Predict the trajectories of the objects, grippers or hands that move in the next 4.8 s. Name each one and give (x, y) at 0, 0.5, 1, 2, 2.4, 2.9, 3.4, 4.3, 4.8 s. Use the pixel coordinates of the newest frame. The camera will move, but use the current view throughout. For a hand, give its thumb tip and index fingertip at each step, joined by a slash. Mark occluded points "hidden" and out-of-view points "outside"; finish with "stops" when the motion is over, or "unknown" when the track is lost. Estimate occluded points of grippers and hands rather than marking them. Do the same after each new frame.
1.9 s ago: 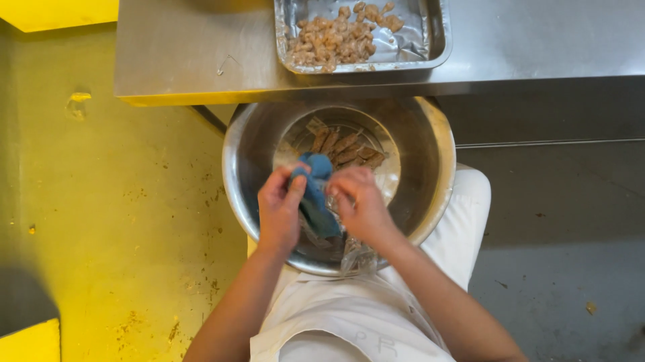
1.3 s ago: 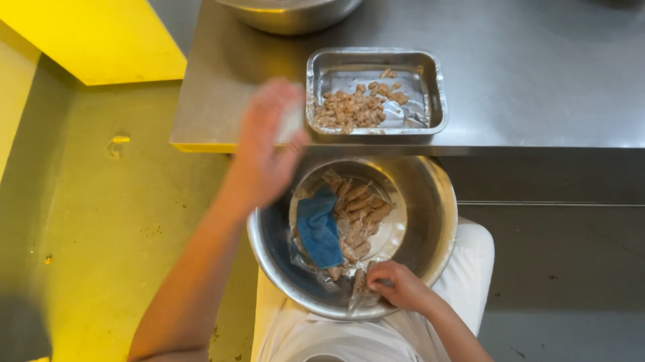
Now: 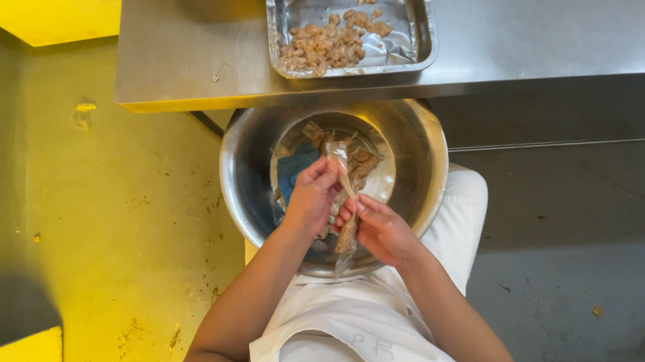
plastic-wrapped sausage: (347, 229) (337, 206) (313, 179) (323, 189) (344, 189) (351, 176) (360, 188) (339, 199) (334, 206)
small metal pin: (218, 73) (218, 73) (218, 73) hidden hidden (377, 191) (235, 51) stops
left hand: (337, 160)/(341, 173) (336, 167)/(342, 182) (320, 162)/(327, 176) (271, 86)/(260, 78) (266, 104)/(267, 106) (366, 193)/(371, 193) (300, 122)/(299, 107) (352, 209)/(349, 201) (344, 218)/(342, 216)
right hand: (355, 202)/(349, 209) (349, 196)/(335, 194) (343, 195)/(336, 206) (350, 199)/(343, 201) (376, 184)/(371, 184) (369, 180)/(367, 180) (358, 192)/(356, 196) (355, 208)/(352, 205) (353, 214)/(356, 207)

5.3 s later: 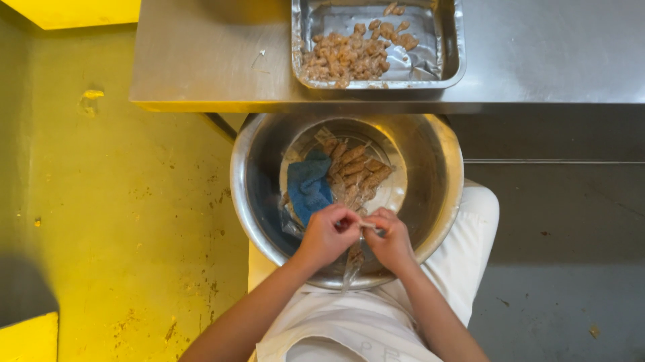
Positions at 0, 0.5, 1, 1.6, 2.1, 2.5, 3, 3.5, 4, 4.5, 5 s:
blue cloth: (308, 185) (327, 206) (306, 205) (303, 193) stops
plastic-wrapped sausage: (363, 229) (368, 228) (320, 211) outside hidden hidden hidden hidden hidden hidden hidden
plastic-wrapped sausage: hidden hidden hidden (383, 179) (370, 216) (357, 244) (373, 229) (377, 222) (485, 225) (387, 209) (366, 205)
left hand: (359, 227)/(360, 223) (335, 190)/(332, 188) (291, 195)/(292, 197) (314, 63)/(323, 17) (386, 177)/(399, 187) (335, 145)/(344, 169) (368, 221)/(383, 202) (376, 225)/(386, 209) (345, 72)/(342, 73) (389, 207)/(397, 214) (363, 199)/(369, 188)
right hand: (363, 227)/(358, 224) (365, 208)/(360, 206) (321, 223)/(315, 224) (371, 195)/(372, 187) (384, 198)/(378, 175) (368, 223)/(362, 231) (372, 210)/(365, 219) (377, 221)/(376, 228) (492, 215)/(474, 228) (365, 202)/(372, 192) (371, 209)/(370, 203)

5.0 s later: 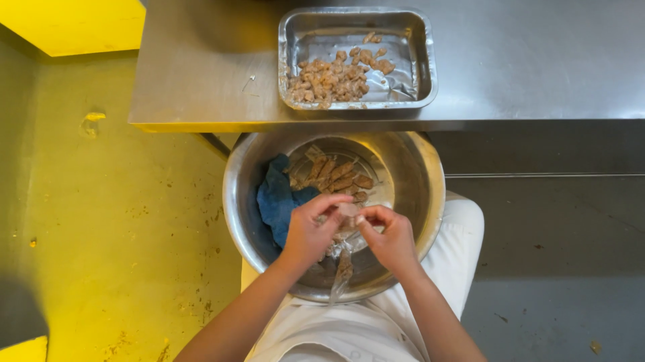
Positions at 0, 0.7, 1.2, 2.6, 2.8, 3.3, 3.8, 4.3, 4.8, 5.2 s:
plastic-wrapped sausage: (351, 217) (350, 248) (356, 242) hidden hidden hidden hidden hidden hidden hidden
plastic-wrapped sausage: hidden hidden hidden hidden (363, 187) (366, 225) (344, 220) (346, 225) (342, 214) (354, 208)
left hand: (346, 211)/(352, 200) (346, 249)/(349, 241) (345, 208)/(349, 201) (314, 128)/(319, 91) (353, 220)/(349, 224) (372, 208)/(376, 216) (337, 196)/(341, 205) (304, 150)/(308, 154) (249, 132)/(256, 128) (346, 208)/(342, 208)
right hand: (356, 221)/(355, 215) (352, 245)/(356, 237) (356, 223)/(348, 225) (350, 197)/(355, 192) (360, 205)/(365, 199) (362, 221)/(350, 215) (347, 223)/(338, 233) (349, 231)/(345, 227) (361, 205)/(355, 203) (364, 197)/(361, 200)

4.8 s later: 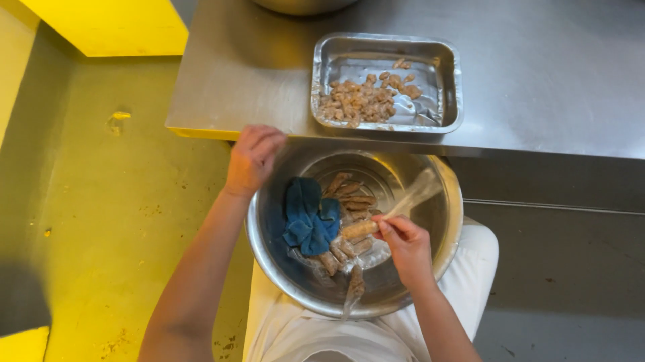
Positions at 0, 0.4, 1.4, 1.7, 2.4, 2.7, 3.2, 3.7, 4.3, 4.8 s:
blue cloth: (309, 217) (309, 217) (309, 217) (309, 217) (309, 217) (309, 217) (309, 217) (309, 217) (349, 225) (323, 225)
plastic-wrapped sausage: (361, 229) (377, 225) (391, 239) (454, 262) (386, 228) (382, 249) (376, 263) (373, 266) (369, 247) (347, 237)
left hand: (279, 142)/(286, 139) (369, 223)/(365, 223) (376, 237)/(375, 233) (375, 202)/(375, 203) (387, 249)/(392, 255) (375, 236)/(378, 229) (363, 262)/(362, 258) (361, 261)/(362, 259) (358, 249)/(358, 228) (320, 226)/(305, 192)
right hand: (381, 222)/(375, 220) (384, 215)/(381, 217) (373, 244)/(370, 245) (427, 256)/(420, 267) (399, 218)/(391, 219) (370, 252)/(375, 248) (373, 262)/(375, 254) (369, 265)/(364, 257) (364, 246)/(361, 243) (342, 225)/(333, 224)

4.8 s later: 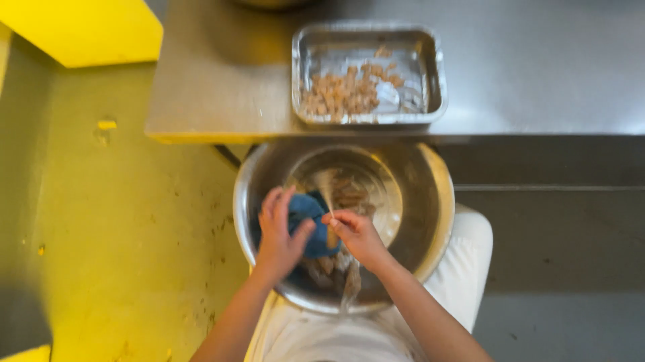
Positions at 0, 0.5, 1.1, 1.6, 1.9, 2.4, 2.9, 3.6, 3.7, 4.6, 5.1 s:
blue cloth: (310, 223) (303, 219) (303, 219) (303, 219) (303, 219) (303, 219) (303, 219) (303, 219) (303, 219) (303, 219) (304, 211)
plastic-wrapped sausage: (333, 233) outside hidden hidden hidden hidden hidden hidden hidden hidden hidden
plastic-wrapped sausage: hidden (349, 218) (361, 236) (358, 262) (364, 237) (438, 238) (369, 219) (361, 243) (359, 251) (357, 253) (361, 261)
left hand: (310, 224)/(291, 190) (316, 167)/(319, 152) (373, 219)/(380, 221) (324, 180)/(329, 178) (358, 240)/(370, 220) (364, 162)/(357, 161) (365, 224)/(356, 208) (359, 250)/(361, 245) (356, 255)/(358, 251) (351, 250)/(353, 251) (319, 248)/(319, 241)
right hand: (333, 221)/(324, 221) (348, 218)/(354, 216) (369, 221)/(363, 218) (362, 243)/(353, 247) (361, 232)/(354, 240) (439, 238)/(429, 246) (372, 223)/(372, 226) (364, 247)/(362, 245) (361, 253)/(360, 251) (360, 250)/(357, 238) (361, 247)/(355, 247)

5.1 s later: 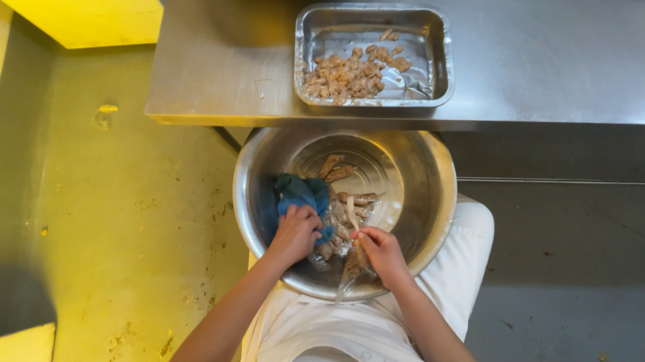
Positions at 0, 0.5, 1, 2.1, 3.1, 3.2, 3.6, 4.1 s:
blue cloth: (303, 199) (311, 220) (331, 239) stops
plastic-wrapped sausage: (360, 249) (315, 231) hidden hidden hidden hidden hidden hidden
plastic-wrapped sausage: hidden hidden hidden (369, 230) (433, 235) (417, 230) (382, 212) (348, 221)
left hand: (318, 236)/(318, 230) (306, 218)/(304, 215) (294, 116)/(287, 82) (337, 186)/(349, 169) (289, 132)/(306, 78) (307, 148)/(332, 99) (338, 200)/(335, 157) (351, 205)/(356, 206)
right hand: (361, 236)/(354, 236) (325, 241)/(321, 245) (334, 205)/(332, 203) (363, 209)/(355, 222) (438, 227)/(423, 231) (417, 226)/(404, 230) (383, 216)/(382, 216) (353, 220)/(354, 214)

